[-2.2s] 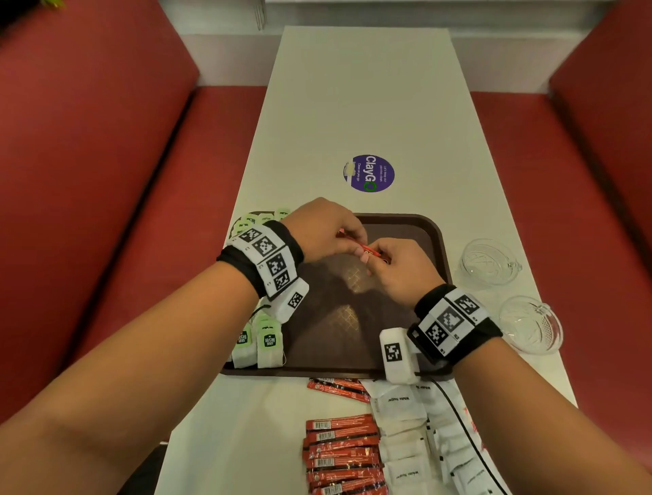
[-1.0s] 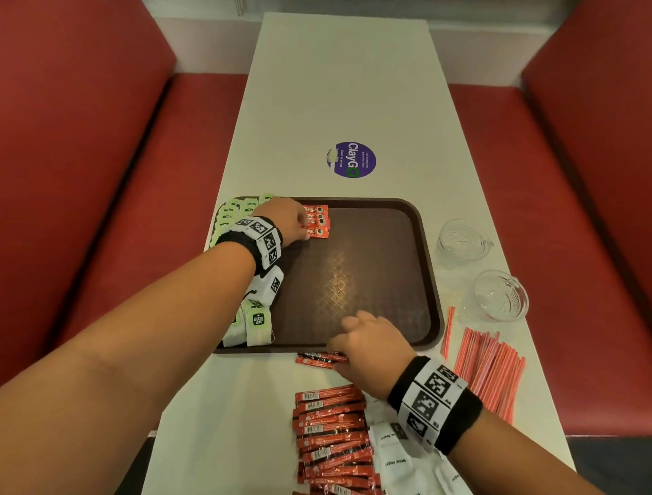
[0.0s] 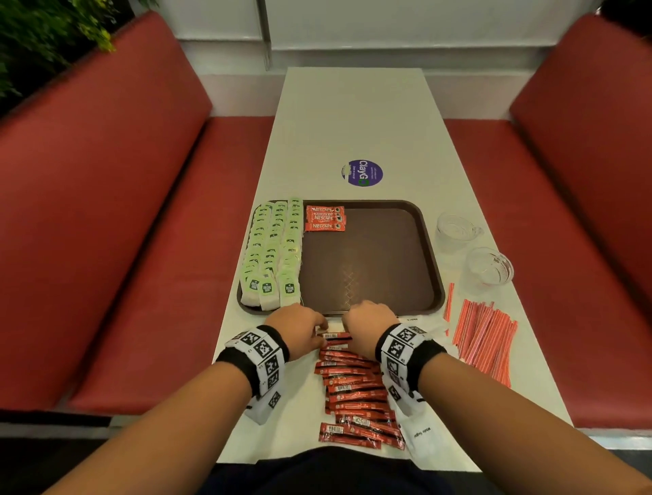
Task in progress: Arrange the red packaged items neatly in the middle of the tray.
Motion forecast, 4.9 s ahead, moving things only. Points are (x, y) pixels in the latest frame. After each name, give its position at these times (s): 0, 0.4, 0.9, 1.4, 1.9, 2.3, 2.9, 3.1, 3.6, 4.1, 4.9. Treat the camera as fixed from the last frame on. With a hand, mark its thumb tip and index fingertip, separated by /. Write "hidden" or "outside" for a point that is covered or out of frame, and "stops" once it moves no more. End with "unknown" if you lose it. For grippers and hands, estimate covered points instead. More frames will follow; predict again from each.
red Nescafe sachet: (335, 336) (335, 322) (336, 300) (323, 225) (329, 231) (328, 230) hidden hidden hidden (326, 229) (326, 229)
red Nescafe sachet: hidden (339, 322) (348, 291) (365, 254) (360, 253) (352, 249) (322, 225) (325, 238) stops
left hand: (329, 337)/(328, 324) (330, 323)/(323, 325) (329, 300)/(329, 296) (314, 224)/(315, 224) (321, 228)/(321, 227) (327, 217)/(323, 217) (320, 227)/(320, 224) (319, 236)/(319, 233) (322, 229)/(316, 226) (333, 286)/(328, 288) (332, 345)/(328, 336)
right hand: (350, 337)/(351, 330) (342, 328)/(342, 318) (347, 299)/(355, 310) (364, 257)/(377, 275) (370, 249)/(370, 259) (361, 250)/(357, 249) (352, 272)/(353, 249) (350, 309)/(353, 307) (349, 326)/(364, 324) (355, 331)/(357, 331) (350, 345)/(350, 340)

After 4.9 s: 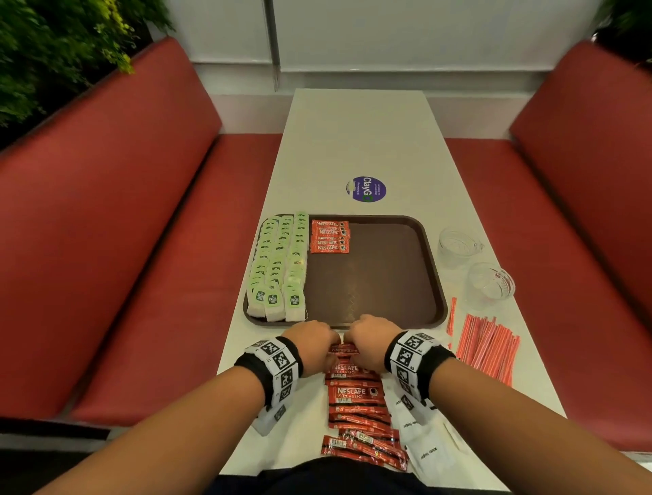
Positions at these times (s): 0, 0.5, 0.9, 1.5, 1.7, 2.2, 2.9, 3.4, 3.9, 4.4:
red Nescafe sachet: (343, 349) (340, 315) (345, 302) (342, 269) (343, 266) (332, 253) stops
red Nescafe sachet: (343, 349) (340, 315) (346, 301) (365, 263) (364, 259) (374, 243) (368, 245) (354, 249) (340, 232) (335, 259)
red Nescafe sachet: (343, 349) (340, 315) (346, 299) (366, 261) (365, 256) (377, 243) (371, 246) (370, 243) (377, 236) (374, 237)
left hand: (336, 356)/(332, 347) (338, 320)/(330, 315) (335, 296)/(339, 289) (335, 276)/(335, 271) (339, 268)/(338, 267) (326, 249)/(321, 249) (331, 251)/(326, 250) (354, 243)/(355, 247) (334, 231)/(334, 231) (326, 255)/(324, 253)
right hand: (353, 357)/(353, 352) (351, 323)/(349, 323) (337, 313)/(345, 308) (351, 274)/(361, 278) (354, 267)/(364, 272) (373, 247)/(375, 257) (368, 247)/(369, 268) (364, 244)/(357, 249) (368, 234)/(371, 248) (378, 241)/(380, 245)

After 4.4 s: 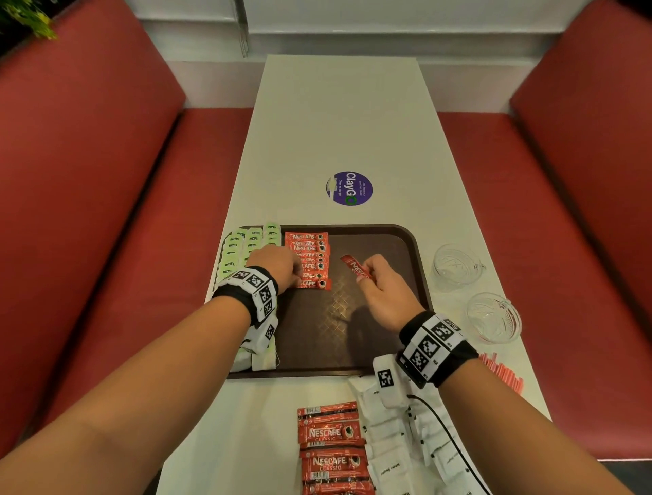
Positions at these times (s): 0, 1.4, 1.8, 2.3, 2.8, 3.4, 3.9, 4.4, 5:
red Nescafe sachet: (356, 267) (309, 293) (309, 290) (304, 293) (304, 293) (304, 293) (304, 293) (304, 293) hidden
red Nescafe sachet: hidden hidden hidden hidden (311, 420) (302, 385) (296, 338) (305, 332) (307, 298)
red Nescafe sachet: hidden hidden hidden hidden (312, 416) (304, 378) (337, 318) (341, 312) (357, 288)
red Nescafe sachet: hidden hidden hidden hidden (312, 412) (306, 376) (344, 315) (347, 307) (372, 289)
left hand: (301, 279)/(299, 275) (297, 285)/(293, 285) (296, 279)/(293, 279) (307, 355)/(304, 354) (307, 396)/(301, 391) (296, 393)/(304, 376) (277, 341)/(281, 340) (295, 336)/(297, 335) (299, 295)/(298, 293)
right hand: (360, 274)/(362, 278) (343, 321)/(347, 306) (327, 418)/(323, 380) (333, 441)/(324, 402) (330, 417)/(327, 407) (312, 389)/(313, 386) (344, 329)/(337, 339) (325, 327)/(338, 334) (350, 292)/(352, 304)

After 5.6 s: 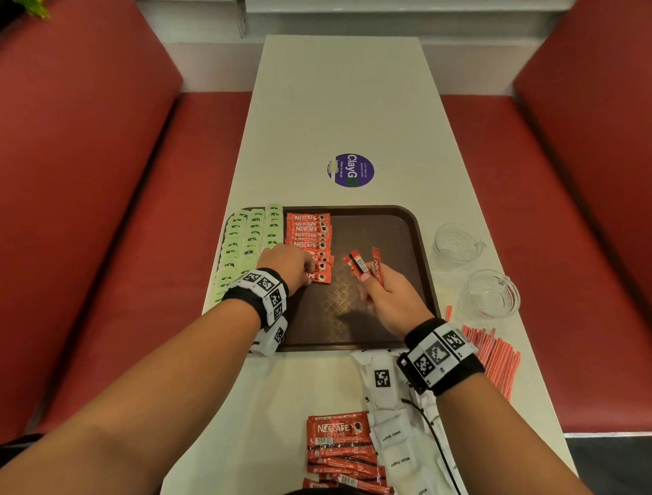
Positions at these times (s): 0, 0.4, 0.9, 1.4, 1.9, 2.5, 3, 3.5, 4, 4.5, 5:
red Nescafe sachet: (359, 266) (348, 272) (334, 268) (315, 261) (312, 280) stops
red Nescafe sachet: (377, 265) (374, 266) (364, 268) (369, 263) (361, 266) (346, 277) (331, 280) (314, 290) (317, 290) (306, 293) (306, 293)
red Nescafe sachet: hidden hidden hidden hidden hidden hidden hidden (359, 483) (359, 483) (348, 467) (310, 420)
red Nescafe sachet: (335, 490) (335, 490) (335, 490) (335, 490) (335, 490) (335, 490) (335, 490) (335, 490) (335, 490) (323, 474) (294, 434)
left hand: (311, 278)/(311, 272) (335, 241)/(330, 258) (321, 265)/(325, 259) (309, 260)/(308, 259) (306, 275)/(300, 272) (334, 235)/(333, 261) (326, 276)/(327, 275) (306, 287)/(302, 286) (313, 291)/(313, 286) (315, 326)/(312, 323) (310, 407)/(308, 383)
right hand: (361, 270)/(358, 288) (362, 272)/(359, 276) (354, 271)/(350, 277) (358, 263)/(356, 268) (367, 266)/(357, 283) (353, 284)/(342, 277) (343, 277)/(340, 277) (345, 336)/(350, 314) (344, 450)/(343, 377) (347, 490)/(332, 391) (316, 418)/(314, 366)

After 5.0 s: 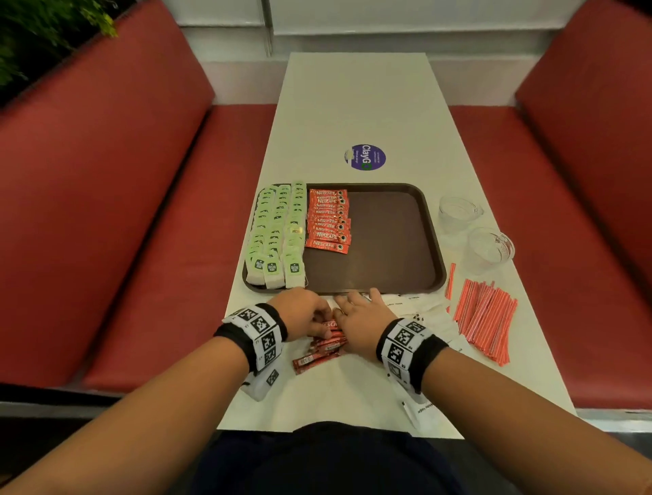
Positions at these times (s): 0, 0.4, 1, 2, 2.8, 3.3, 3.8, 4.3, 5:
red Nescafe sachet: hidden (339, 320) (344, 280) (332, 247) (335, 241) (332, 232) stops
red Nescafe sachet: hidden (339, 321) (344, 286) (352, 228) (346, 219) (341, 213) (338, 235) (334, 247) hidden
red Nescafe sachet: hidden (339, 322) (345, 286) (363, 236) (355, 226) (356, 224) (362, 226) (362, 247) (355, 258)
red Nescafe sachet: (331, 347) (346, 352) stops
left hand: (331, 333)/(329, 319) (340, 323)/(332, 315) (335, 283)/(337, 287) (327, 252)/(327, 251) (328, 252)/(326, 248) (337, 220)/(329, 194) (328, 233)/(326, 235) (327, 254)/(322, 249) (340, 233)/(336, 244)
right hand: (336, 346)/(334, 307) (345, 318)/(340, 312) (340, 295)/(351, 296) (356, 236)/(357, 251) (349, 221)/(345, 225) (346, 221)/(346, 234) (349, 222)/(349, 231) (373, 240)/(370, 254) (366, 256)/(356, 257)

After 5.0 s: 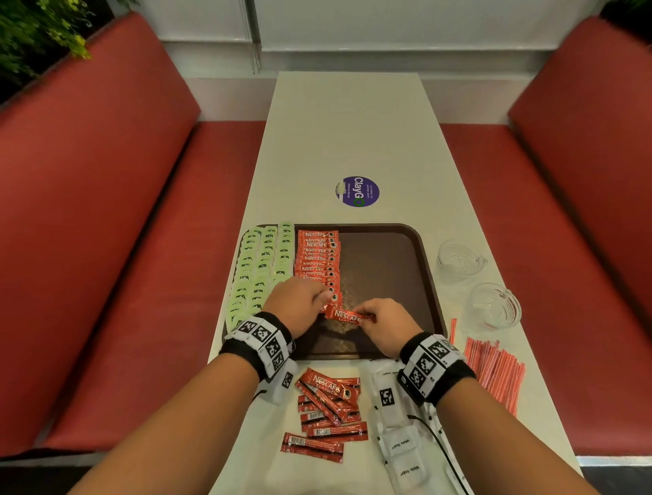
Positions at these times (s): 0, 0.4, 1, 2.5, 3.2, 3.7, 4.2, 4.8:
red Nescafe sachet: (347, 316) (328, 314) (321, 315) (317, 308) (317, 308) (317, 308) (317, 308) hidden
red Nescafe sachet: (319, 403) (319, 403) (319, 403) (328, 393) (328, 351) (323, 331) (324, 327) (332, 327)
red Nescafe sachet: (329, 386) (329, 386) (324, 384) (339, 352) (355, 336) (357, 314) (355, 313) (342, 317)
left hand: (331, 291)/(325, 301) (319, 314)/(318, 311) (315, 322)/(314, 318) (318, 398)/(319, 381) (323, 360)/(314, 359) (313, 324)/(311, 323) (317, 323)/(313, 321) (340, 319)/(341, 316)
right hand: (359, 317)/(348, 317) (344, 325)/(345, 302) (321, 392)/(330, 364) (341, 357)/(344, 361) (337, 342)/(352, 357) (365, 320)/(364, 318) (358, 319)/(361, 321) (346, 324)/(348, 321)

